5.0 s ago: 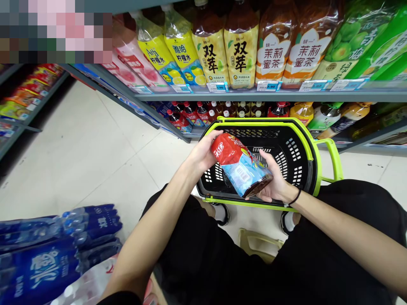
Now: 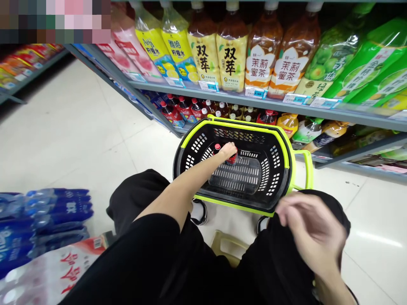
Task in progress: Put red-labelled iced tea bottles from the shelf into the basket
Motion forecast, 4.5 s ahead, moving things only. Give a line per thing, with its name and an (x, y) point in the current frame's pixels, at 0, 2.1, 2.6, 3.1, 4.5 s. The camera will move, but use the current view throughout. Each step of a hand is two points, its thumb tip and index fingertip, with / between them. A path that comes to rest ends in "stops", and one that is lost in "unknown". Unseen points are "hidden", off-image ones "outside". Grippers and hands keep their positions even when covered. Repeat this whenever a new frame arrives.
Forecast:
red-labelled iced tea bottle: (173, 114) (175, 114) (172, 113) (161, 106) (184, 116)
left hand: (239, 154)/(236, 151) (171, 108)/(161, 102) (165, 110)/(160, 108) (154, 98)/(147, 96) (195, 99)/(205, 84)

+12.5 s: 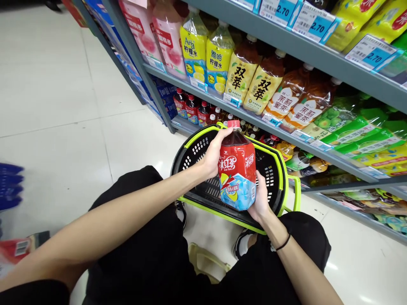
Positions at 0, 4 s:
left hand: (229, 125)/(244, 134) (245, 174)/(245, 170)
right hand: (254, 170)/(236, 171) (242, 166)/(243, 167)

